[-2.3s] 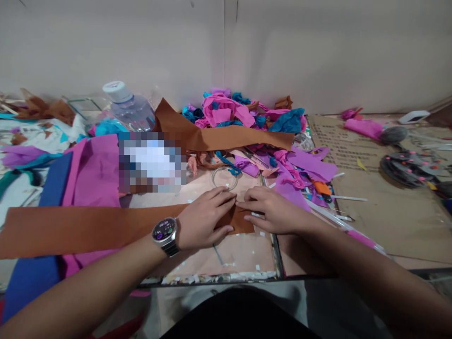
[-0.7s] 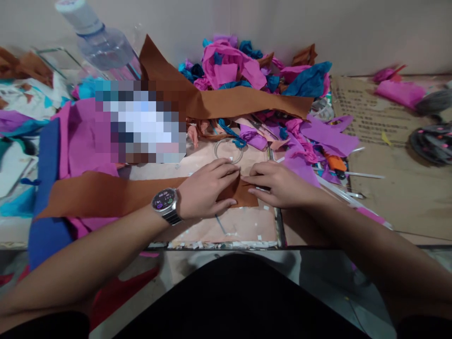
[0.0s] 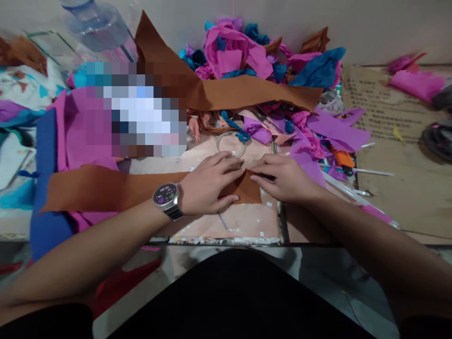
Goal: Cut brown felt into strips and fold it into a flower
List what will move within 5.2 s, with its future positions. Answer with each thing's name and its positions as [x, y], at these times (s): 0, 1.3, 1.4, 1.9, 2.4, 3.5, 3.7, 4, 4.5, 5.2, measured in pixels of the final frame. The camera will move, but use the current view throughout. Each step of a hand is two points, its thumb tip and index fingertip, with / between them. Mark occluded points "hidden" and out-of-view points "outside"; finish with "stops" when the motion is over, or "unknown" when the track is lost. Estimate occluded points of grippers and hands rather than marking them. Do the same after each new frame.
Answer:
right hand: [254, 176]/[247, 174] [252, 182]/[245, 177] [252, 182]/[246, 177] [252, 183]/[245, 177] [254, 183]/[245, 177] [253, 185]/[245, 178] [254, 186]/[245, 178] [253, 186]/[246, 181] [256, 186]/[259, 187] [255, 186]/[244, 173]

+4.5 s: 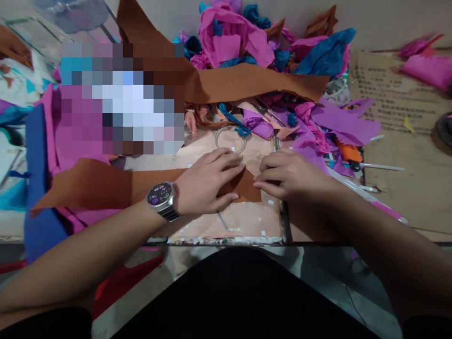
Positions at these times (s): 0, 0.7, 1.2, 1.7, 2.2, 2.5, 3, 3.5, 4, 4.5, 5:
long brown felt strip: [136, 187] [136, 187] [137, 186] [136, 187] [137, 186] [136, 186] [139, 180] [138, 180] [138, 181] [138, 179] [153, 176]
left hand: [238, 197]/[246, 166] [238, 196]/[247, 168] [238, 196]/[248, 166] [238, 197]/[247, 166] [237, 196]/[247, 166] [238, 197]/[247, 165] [239, 194]/[245, 167] [236, 187]/[241, 174] [240, 187]/[248, 167] [235, 176]/[225, 178] [217, 160]/[202, 168]
right hand: [257, 184]/[261, 185] [255, 183]/[244, 170] [256, 184]/[259, 184] [256, 184]/[259, 182] [255, 184]/[250, 176] [255, 183]/[256, 182] [256, 184]/[268, 187] [256, 180]/[251, 169] [255, 179]/[255, 179] [261, 168]/[263, 168] [268, 152]/[269, 153]

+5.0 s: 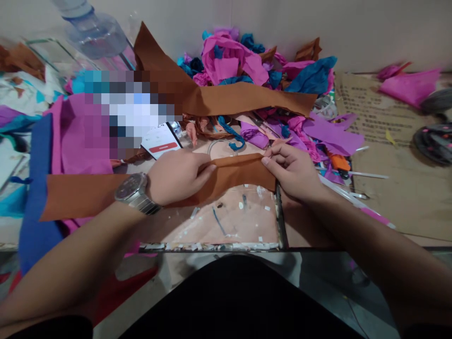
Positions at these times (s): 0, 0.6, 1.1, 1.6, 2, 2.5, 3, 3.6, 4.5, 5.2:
long brown felt strip: [155, 183] [151, 186] [172, 198] [155, 190] [157, 183] [156, 183] [133, 186] [137, 182] [134, 198] [138, 196]
left hand: [216, 168]/[201, 175] [217, 188]/[213, 162] [168, 206]/[166, 195] [80, 180]/[81, 181] [110, 157]/[108, 150] [145, 149]/[121, 162] [243, 180]/[244, 166] [238, 168]/[235, 172] [237, 188]/[242, 167] [233, 169]/[237, 169]
right hand: [264, 160]/[264, 161] [259, 164]/[255, 161] [272, 152]/[268, 147] [254, 168]/[249, 159] [244, 176]/[235, 163] [245, 176]/[236, 162] [247, 177]/[237, 157] [246, 177]/[239, 166] [246, 179]/[242, 171] [247, 178]/[242, 172]

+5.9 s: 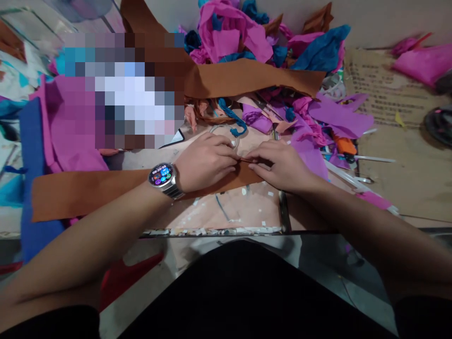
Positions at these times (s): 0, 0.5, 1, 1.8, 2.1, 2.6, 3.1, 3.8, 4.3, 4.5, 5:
left hand: [235, 166]/[239, 163] [235, 166]/[241, 165] [234, 167]/[241, 163] [231, 168]/[241, 158] [231, 171]/[247, 161] [230, 172]/[241, 156] [231, 172]/[245, 156] [231, 173]/[245, 164] [229, 172]/[242, 161] [228, 171]/[240, 156] [228, 175]/[245, 159]

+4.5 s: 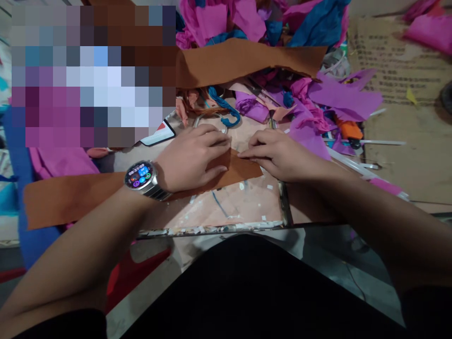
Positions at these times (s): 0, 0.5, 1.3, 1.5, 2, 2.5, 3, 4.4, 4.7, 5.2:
left hand: [223, 166]/[236, 149] [223, 170]/[241, 151] [224, 171]/[239, 153] [223, 171]/[239, 153] [224, 170]/[242, 157] [222, 170]/[239, 153] [230, 177]/[237, 153] [235, 177]/[240, 154] stops
right hand: [250, 156]/[239, 159] [251, 157]/[236, 156] [253, 156]/[237, 160] [251, 158]/[238, 160] [250, 163]/[239, 163] [253, 170]/[245, 170] [254, 171]/[251, 169] [246, 173]/[236, 165] [246, 172]/[243, 171] [248, 170]/[257, 175]

